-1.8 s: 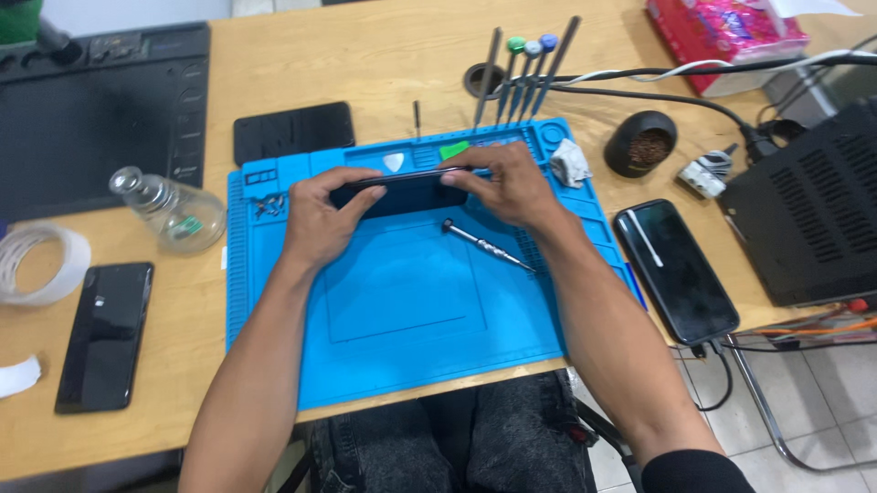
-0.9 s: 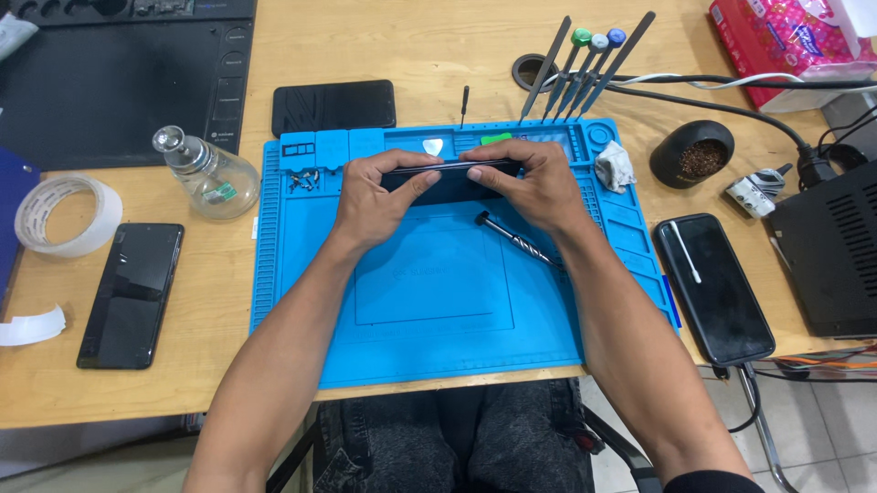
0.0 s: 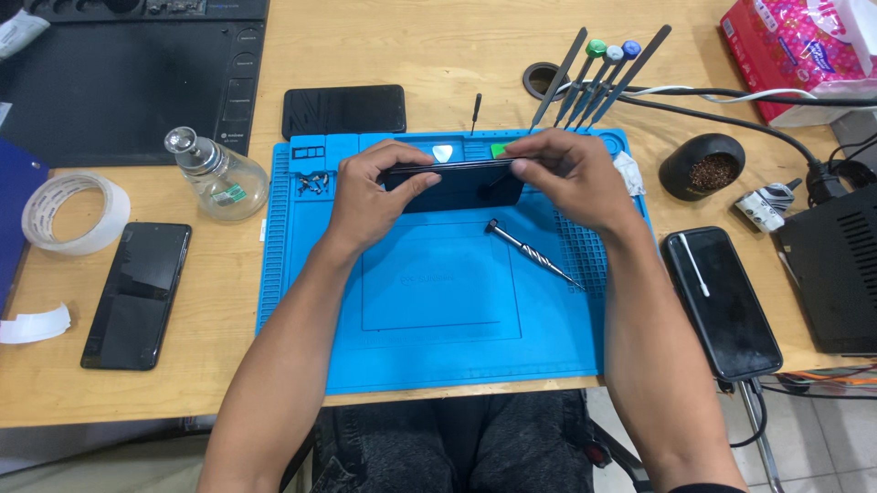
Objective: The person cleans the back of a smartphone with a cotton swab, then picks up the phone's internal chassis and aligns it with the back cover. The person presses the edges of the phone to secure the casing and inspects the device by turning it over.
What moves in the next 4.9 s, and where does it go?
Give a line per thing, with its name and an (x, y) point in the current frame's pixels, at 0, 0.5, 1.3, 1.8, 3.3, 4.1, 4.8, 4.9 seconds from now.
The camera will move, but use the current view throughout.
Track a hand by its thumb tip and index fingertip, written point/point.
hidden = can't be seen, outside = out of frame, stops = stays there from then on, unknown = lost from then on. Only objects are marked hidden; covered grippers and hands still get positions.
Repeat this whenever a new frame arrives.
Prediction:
black smartphone with dark blue back cover: (452, 186) (462, 183) (492, 181) (496, 209) (469, 217) stops
left hand: (436, 174)/(434, 159) (437, 182)/(441, 156) (465, 200)/(456, 184) (473, 206)/(467, 163) (465, 187)/(462, 173) (459, 184)/(457, 169) (464, 190)/(462, 176) (468, 198)/(464, 179)
right hand: (513, 166)/(504, 143) (532, 163)/(519, 144) (522, 155)/(530, 131) (493, 176)/(493, 163) (489, 180)/(482, 173) (487, 176)/(481, 171) (477, 193)/(477, 179) (477, 194)/(478, 180)

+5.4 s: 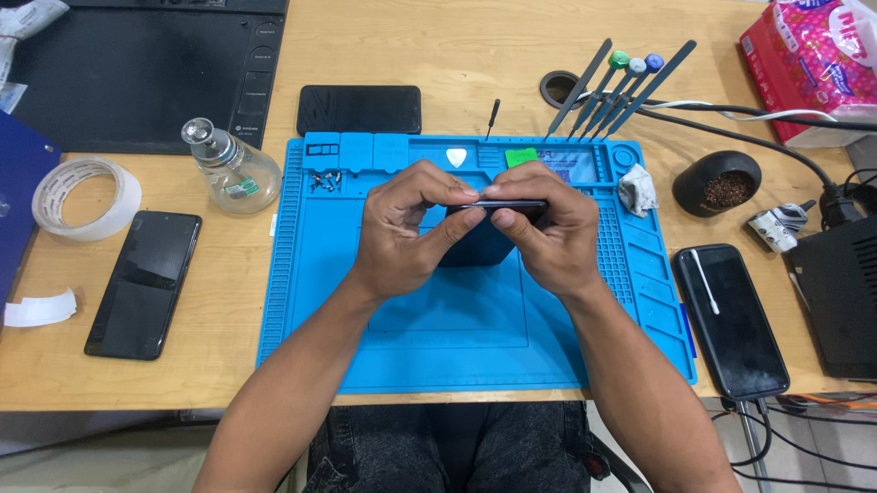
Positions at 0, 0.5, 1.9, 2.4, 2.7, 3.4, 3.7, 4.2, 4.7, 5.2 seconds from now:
black smartphone with dark blue back cover: (485, 231) (490, 221) (481, 181) (488, 201) (481, 208) (486, 214) (487, 214) (487, 203) (492, 208) (495, 216)
left hand: (479, 210)/(476, 197) (499, 227)/(498, 189) (424, 165)/(428, 152) (463, 199)/(455, 177) (473, 214)/(456, 180) (473, 219)/(470, 204) (476, 221)/(472, 206) (472, 208)/(461, 182) (469, 211)/(464, 195) (472, 221)/(468, 207)
right hand: (492, 207)/(488, 193) (513, 191)/(527, 182) (558, 170)/(560, 154) (538, 187)/(550, 171) (519, 209)/(541, 187) (502, 221)/(517, 208) (501, 223)/(517, 208) (514, 203)/(530, 190) (506, 220)/(522, 201) (516, 221)/(525, 205)

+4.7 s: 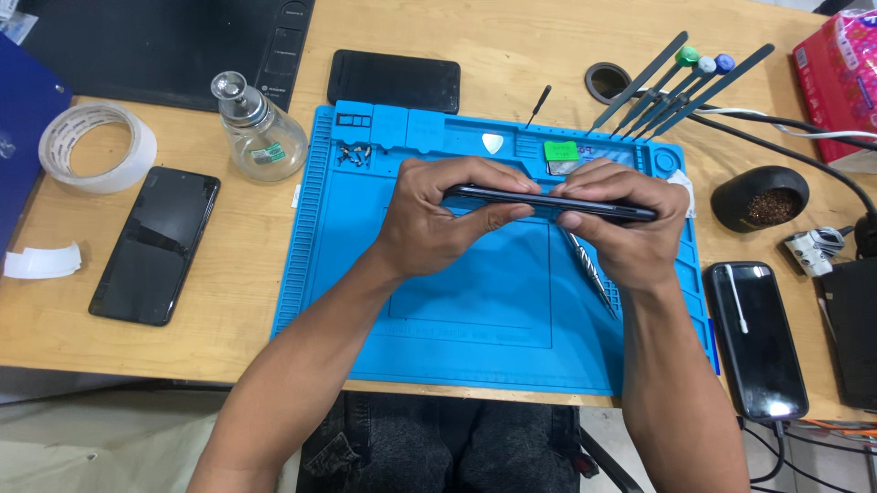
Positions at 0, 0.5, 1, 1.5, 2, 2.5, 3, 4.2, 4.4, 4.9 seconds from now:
black smartphone with dark blue back cover: (548, 204) (552, 213) (556, 197) (561, 197) (566, 202) (560, 216) (554, 213) (556, 210) stops
left hand: (531, 206)/(528, 187) (534, 216)/(534, 201) (519, 192)/(514, 163) (521, 184)/(514, 164) (526, 200)/(521, 175) (539, 222)/(546, 204) (532, 212)/(545, 193) (535, 211)/(545, 198) (532, 210)/(542, 196) (537, 218)/(551, 211)
right hand: (555, 218)/(575, 199) (568, 220)/(580, 204) (587, 194)/(597, 182) (582, 198)/(603, 190) (574, 204)/(602, 196) (567, 220)/(591, 209) (556, 215)/(581, 203) (575, 218)/(604, 199) (573, 211)/(595, 199) (563, 212)/(586, 193)

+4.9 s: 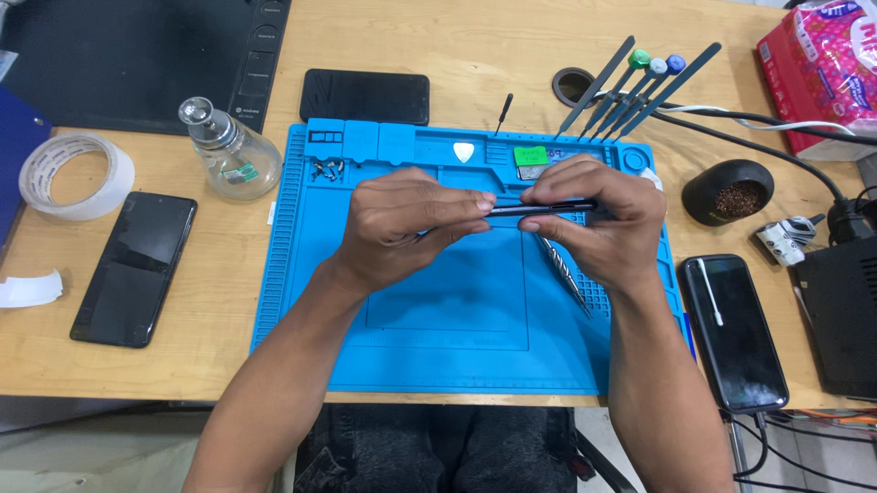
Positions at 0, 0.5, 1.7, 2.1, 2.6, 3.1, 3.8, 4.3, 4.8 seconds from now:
black smartphone with dark blue back cover: (510, 212) (498, 202) (577, 194) (546, 142) (583, 157) (553, 174) (529, 188) (508, 204) (508, 205)
small black SIM card tray: (326, 136) (326, 136) (326, 136) (326, 136) (327, 141) (328, 146) (429, 139) (451, 158) (446, 157)
left hand: (487, 223)/(496, 216) (483, 211)/(488, 197) (471, 226)/(461, 202) (486, 187)/(476, 191) (333, 135)/(336, 120) (327, 149)/(328, 138) (425, 149)/(435, 135) (448, 159)/(459, 139) (449, 170)/(452, 138)
right hand: (518, 216)/(537, 196) (514, 208)/(547, 241) (591, 182)/(606, 165) (596, 147)/(551, 114) (614, 121)/(582, 123) (579, 135)/(546, 140) (533, 157)/(520, 149) (503, 177)/(495, 175) (502, 177)/(492, 178)

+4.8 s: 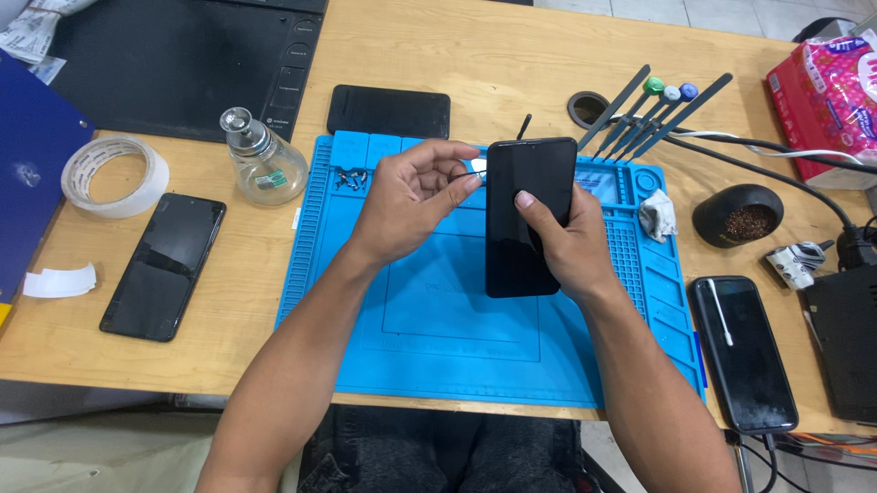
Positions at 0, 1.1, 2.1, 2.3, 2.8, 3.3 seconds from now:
black smartphone with dark blue back cover: (529, 216) (541, 221) (538, 256) (530, 257) (525, 261) (523, 270)
small black SIM card tray: (474, 168) (488, 183) hidden hidden hidden hidden
left hand: (476, 181)/(479, 151) (472, 181)/(477, 169) (523, 283)/(516, 142) (515, 274)/(513, 139) (516, 278)/(514, 157) (515, 277)/(517, 177)
right hand: (525, 190)/(515, 191) (537, 192)/(528, 191) (541, 211)/(490, 215) (535, 214)/(491, 217) (522, 224)/(489, 229) (521, 238)/(482, 237)

